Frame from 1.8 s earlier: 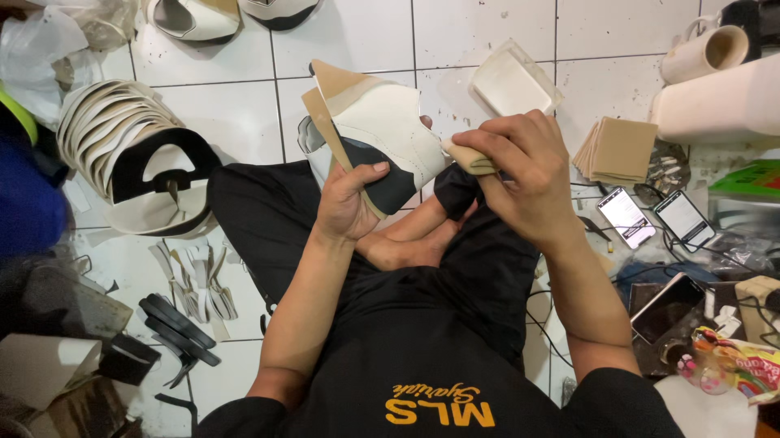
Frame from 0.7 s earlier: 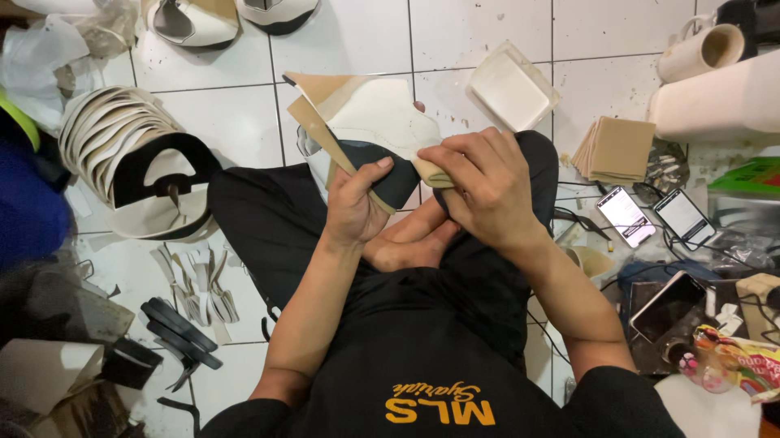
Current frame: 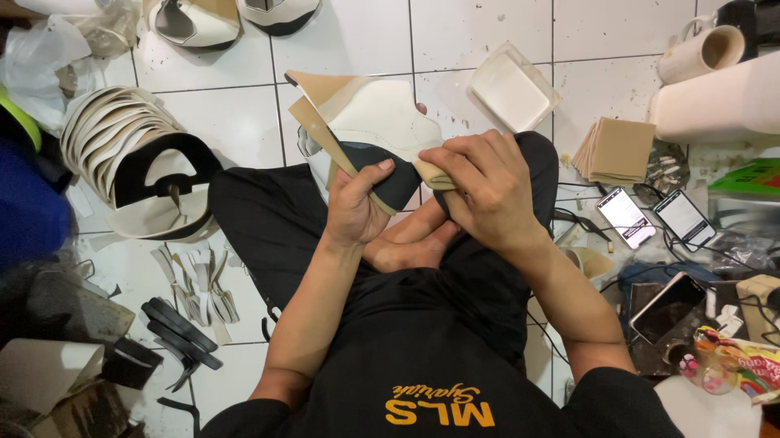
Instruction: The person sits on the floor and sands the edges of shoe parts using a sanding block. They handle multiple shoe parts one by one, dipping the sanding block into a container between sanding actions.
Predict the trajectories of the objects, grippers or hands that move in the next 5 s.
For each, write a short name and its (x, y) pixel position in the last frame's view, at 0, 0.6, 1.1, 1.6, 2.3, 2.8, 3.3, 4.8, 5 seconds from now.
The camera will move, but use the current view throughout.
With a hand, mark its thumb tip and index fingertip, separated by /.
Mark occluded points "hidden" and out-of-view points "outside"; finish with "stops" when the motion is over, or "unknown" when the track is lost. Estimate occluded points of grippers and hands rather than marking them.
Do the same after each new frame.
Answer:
rolled tan sanding block: (435, 174) (458, 155) (462, 157) (469, 134) (466, 157) (425, 174) (442, 149) (506, 90) (504, 92)
tan, white and black shoe upper: (363, 134) (370, 141) (369, 141) (380, 145) (365, 136) (368, 137) (365, 138) (367, 126) (372, 126)
left hand: (389, 168)/(380, 141) (395, 171)/(389, 138) (393, 175)/(386, 147) (405, 191)/(403, 163) (393, 185)/(387, 143) (394, 173)/(388, 139) (392, 176)/(386, 147) (373, 157)/(365, 117) (362, 148)/(363, 108)
right hand: (439, 171)/(425, 161) (451, 155)/(445, 144) (447, 159)/(451, 148) (451, 137)/(451, 125) (461, 154)/(448, 167) (425, 176)/(421, 167) (439, 151)/(440, 142) (497, 100)/(511, 94) (493, 100)/(508, 96)

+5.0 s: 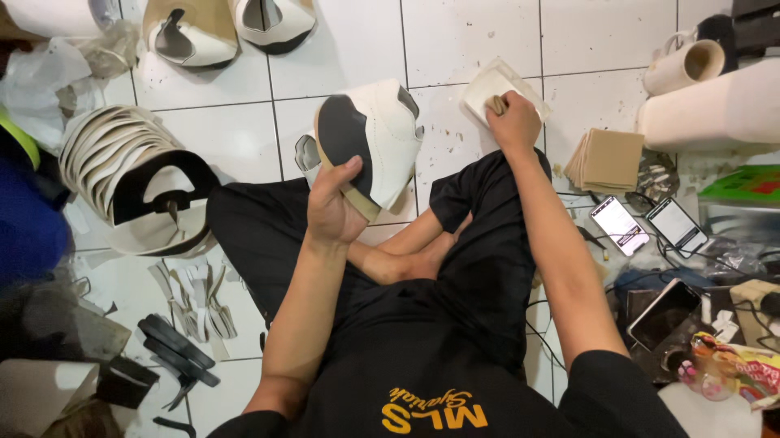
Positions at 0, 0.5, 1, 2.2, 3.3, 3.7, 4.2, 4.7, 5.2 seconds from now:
rolled tan sanding block: (496, 105) (494, 109) (521, 78) (429, 165) (484, 149) (456, 144) (446, 163) (442, 157) (412, 208)
tan, white and black shoe upper: (368, 141) (370, 140) (379, 136) (384, 154) (383, 162) (395, 168) (386, 158) (377, 156) (375, 161)
left hand: (359, 162)/(360, 124) (364, 157)/(368, 121) (395, 164)/(394, 131) (392, 172)/(400, 147) (377, 174)/(387, 145) (398, 188)/(401, 160) (380, 167)/(413, 155) (351, 153)/(403, 126) (357, 163)/(404, 142)
right hand: (485, 113)/(500, 109) (485, 117)/(496, 112) (510, 89)/(516, 85) (413, 177)/(417, 159) (456, 146)/(477, 138) (442, 144)/(459, 134) (436, 159)/(444, 147) (447, 149)/(443, 139) (437, 193)/(410, 202)

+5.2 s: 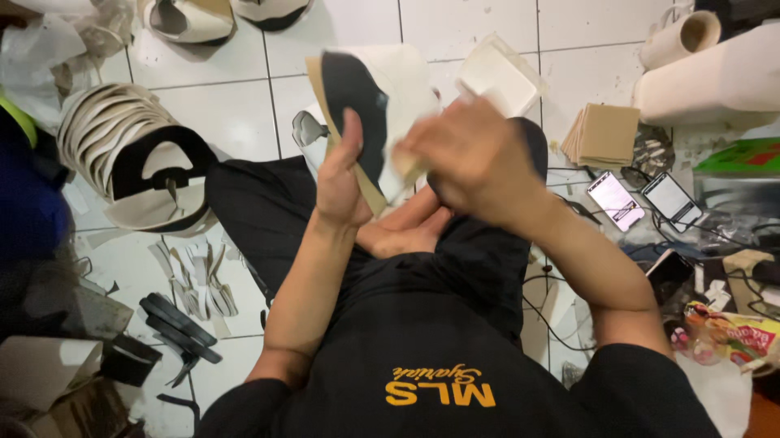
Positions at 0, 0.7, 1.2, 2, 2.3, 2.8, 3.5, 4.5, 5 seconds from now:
rolled tan sanding block: (408, 161) (440, 92) (481, 60) (498, 70) (490, 85) (460, 85) (435, 169) (443, 125) (463, 119)
tan, white and black shoe upper: (372, 117) (379, 113) (379, 121) (361, 148) (379, 136) (392, 165) (372, 166) (391, 148) (392, 152)
left hand: (353, 118)/(401, 98) (352, 117)/(411, 99) (327, 113)/(398, 91) (322, 147)/(363, 124) (363, 122)/(388, 122) (397, 127)/(413, 138) (380, 113)/(401, 127) (366, 117)/(397, 119) (369, 135)/(393, 132)
right hand: (433, 145)/(406, 155) (438, 88)/(435, 73) (456, 75)/(478, 67) (492, 74)/(504, 77) (479, 95)/(490, 85) (450, 103)/(443, 89) (444, 155)/(427, 161) (430, 130)/(430, 121) (454, 120)/(453, 110)

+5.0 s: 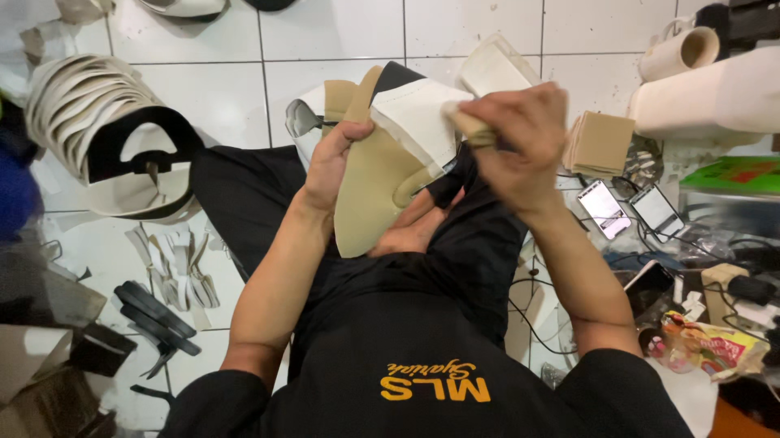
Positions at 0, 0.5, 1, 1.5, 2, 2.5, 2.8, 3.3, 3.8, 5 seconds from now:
rolled tan sanding block: (472, 125) (463, 112) (448, 113) (472, 110) (476, 119) (439, 146) (447, 134) (487, 126) (413, 176) (494, 77)
tan, white and black shoe upper: (392, 152) (405, 155) (404, 142) (408, 170) (399, 161) (386, 150) (398, 124) (407, 144) (403, 130) (392, 139)
left hand: (370, 133)/(395, 131) (384, 149)/(408, 150) (407, 167)/(415, 171) (398, 159)/(416, 150) (379, 150)/(402, 147) (362, 129)/(391, 126) (399, 140)/(409, 109) (390, 136)/(407, 124) (380, 110)/(426, 122) (396, 141)/(412, 105)
right hand: (463, 126)/(462, 116) (460, 116)/(460, 106) (431, 117)/(442, 108) (463, 116)/(459, 104) (482, 120)/(465, 111) (450, 155)/(433, 140) (453, 131)/(437, 125) (491, 120)/(479, 112) (429, 175)/(414, 174) (471, 82)/(484, 72)

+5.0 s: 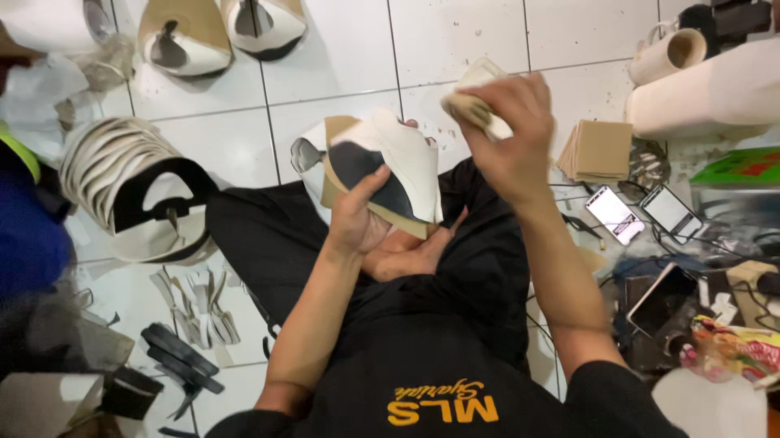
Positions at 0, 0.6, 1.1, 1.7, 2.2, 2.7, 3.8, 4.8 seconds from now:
rolled tan sanding block: (468, 108) (471, 104) (501, 122) (465, 134) (462, 126) (501, 98) (483, 94) (484, 91)
tan, white and black shoe upper: (384, 170) (390, 173) (362, 69) outside outside (328, 11) stops
tan, white and black shoe upper: (317, 156) (317, 156) (317, 156) (317, 156) (317, 156) (317, 156) (329, 156) (298, 146)
left hand: (386, 173)/(400, 138) (412, 202)/(402, 161) (346, 51)/(340, 59) (353, 67)/(349, 55) (331, 27)/(331, 27) (308, 113)/(303, 110) (306, 136)/(291, 147) (274, 146)/(299, 143)
right hand: (448, 114)/(458, 105) (448, 108)/(463, 102) (489, 129)/(502, 135) (458, 141)/(466, 138) (456, 133)/(460, 131) (487, 106)/(502, 97) (475, 102)/(490, 95) (475, 98)/(488, 90)

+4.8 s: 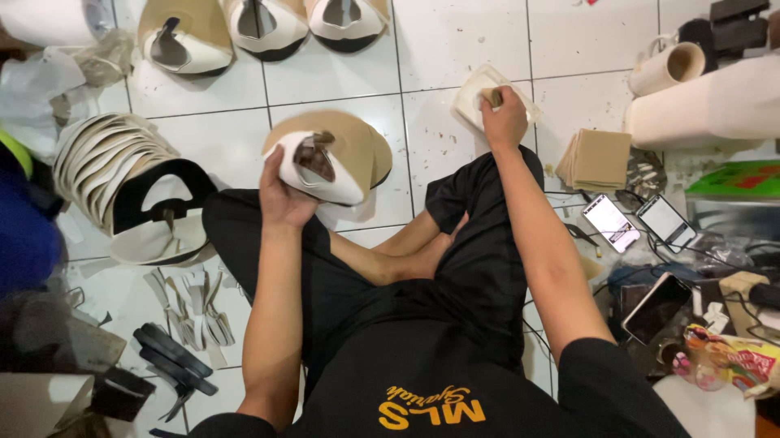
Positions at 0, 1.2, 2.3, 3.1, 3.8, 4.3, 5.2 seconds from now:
rolled tan sanding block: (491, 97) (480, 109) (434, 108) (404, 188) (443, 118) (402, 179) (467, 118)
tan, white and black shoe upper: (324, 156) (334, 108) (343, 110) (338, 123) (350, 121) (345, 120) (370, 133)
left hand: (282, 148)/(307, 146) (330, 136)/(324, 95) (376, 152)/(377, 126) (364, 141)/(371, 122) (376, 170)/(383, 146) (370, 146)/(378, 126) (372, 169)/(382, 145)
right hand: (482, 104)/(495, 96) (467, 118)/(479, 114) (424, 121)/(431, 115) (394, 194)/(388, 186) (445, 117)/(428, 119) (406, 175)/(394, 180) (451, 125)/(452, 116)

